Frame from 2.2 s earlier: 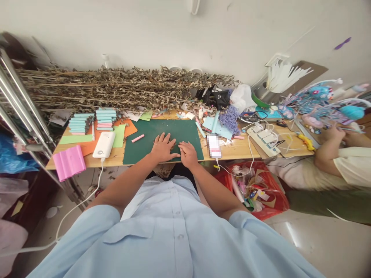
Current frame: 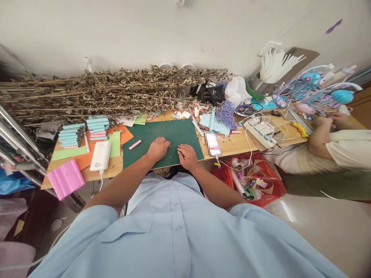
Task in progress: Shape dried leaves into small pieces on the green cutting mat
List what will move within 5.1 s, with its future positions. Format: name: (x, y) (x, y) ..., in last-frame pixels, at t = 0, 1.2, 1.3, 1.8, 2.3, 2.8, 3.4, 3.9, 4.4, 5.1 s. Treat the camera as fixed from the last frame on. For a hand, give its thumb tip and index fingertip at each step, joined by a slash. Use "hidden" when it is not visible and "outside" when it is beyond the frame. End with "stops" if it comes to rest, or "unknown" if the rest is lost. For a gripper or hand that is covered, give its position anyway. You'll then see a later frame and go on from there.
right hand: (179, 152)/(176, 150) (169, 155)/(166, 150) (169, 153)/(167, 148) (171, 149)/(169, 145) (179, 147)/(177, 142) (177, 148)/(177, 136) (173, 147)/(175, 131) (165, 149)/(162, 141) (172, 150)/(173, 135) (173, 150)/(172, 145)

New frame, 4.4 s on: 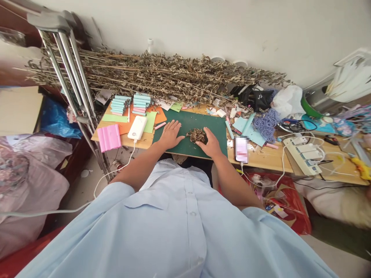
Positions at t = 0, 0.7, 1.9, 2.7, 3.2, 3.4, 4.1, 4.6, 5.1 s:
clump of dried leaves: (197, 136) (195, 137) hidden (177, 132) (177, 131) (176, 130) (180, 135) (182, 135) (185, 136)
left hand: (183, 136)/(180, 123) (196, 147)/(194, 126) (197, 122)/(189, 131) (181, 116)/(176, 127) (179, 119)/(178, 125) (177, 118)/(177, 125) (181, 122)/(181, 127) (179, 119)/(182, 128) (182, 122)/(186, 132)
right hand: (197, 141)/(203, 128) (199, 142)/(199, 136) (208, 142)/(204, 141) (188, 138)/(185, 132) (190, 133)/(188, 125) (187, 136)/(184, 129) (186, 134)/(181, 127) (184, 138)/(180, 136) (187, 136)/(189, 135)

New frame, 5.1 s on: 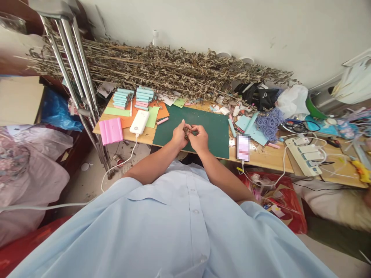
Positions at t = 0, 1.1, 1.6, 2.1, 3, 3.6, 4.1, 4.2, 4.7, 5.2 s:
left hand: (185, 118)/(188, 128) (178, 114)/(178, 123) (171, 121)/(171, 127) (171, 122)/(170, 128) (170, 121)/(170, 128) (168, 121)/(170, 129) (170, 123)/(170, 130) stops
right hand: (189, 133)/(191, 131) (209, 145)/(208, 142) (199, 148)/(204, 139) (198, 149)/(203, 136) (190, 159)/(189, 143) (186, 167)/(181, 151) (187, 163)/(186, 149) (185, 168)/(180, 156) (195, 143)/(201, 131) (190, 154)/(186, 142)

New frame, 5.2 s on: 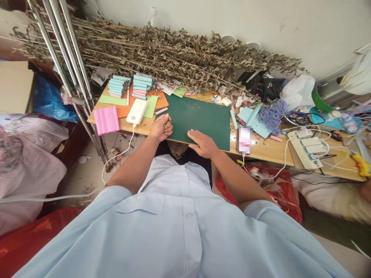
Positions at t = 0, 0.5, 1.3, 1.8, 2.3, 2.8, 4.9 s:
left hand: (169, 113)/(169, 120) (169, 113)/(168, 120) (172, 113)/(172, 119) (188, 109)/(189, 118) (189, 110)/(188, 117) (187, 112)/(188, 118) (188, 107)/(185, 118)
right hand: (189, 146)/(186, 133) (185, 150)/(183, 134) (184, 160)/(179, 156) (198, 134)/(194, 130) (186, 132)/(181, 124) (183, 130)/(179, 125) (188, 135)/(181, 124)

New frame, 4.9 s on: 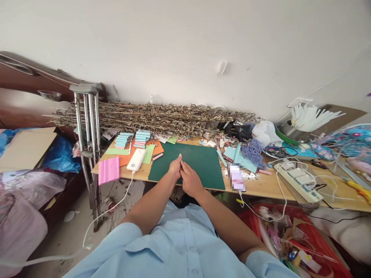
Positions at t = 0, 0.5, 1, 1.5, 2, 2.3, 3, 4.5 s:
left hand: (181, 152)/(180, 161) (183, 154)/(184, 160) (181, 152)/(182, 161) (181, 152)/(180, 163) (182, 153)/(184, 161) (183, 153)/(186, 160) (180, 152)/(181, 164) (191, 163)/(187, 161)
right hand: (184, 177)/(177, 167) (198, 169)/(192, 167) (196, 170)/(191, 169) (196, 172)/(191, 170) (196, 172)/(191, 171) (196, 172)/(192, 171) (197, 172)/(192, 171) (191, 161)/(189, 159)

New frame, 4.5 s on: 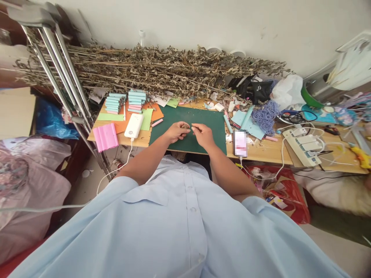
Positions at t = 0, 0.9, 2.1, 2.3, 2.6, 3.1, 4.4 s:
right hand: (193, 127)/(191, 125) (191, 130)/(189, 130) (189, 129)/(189, 131) (189, 130)/(189, 131) (189, 132)/(187, 133) stops

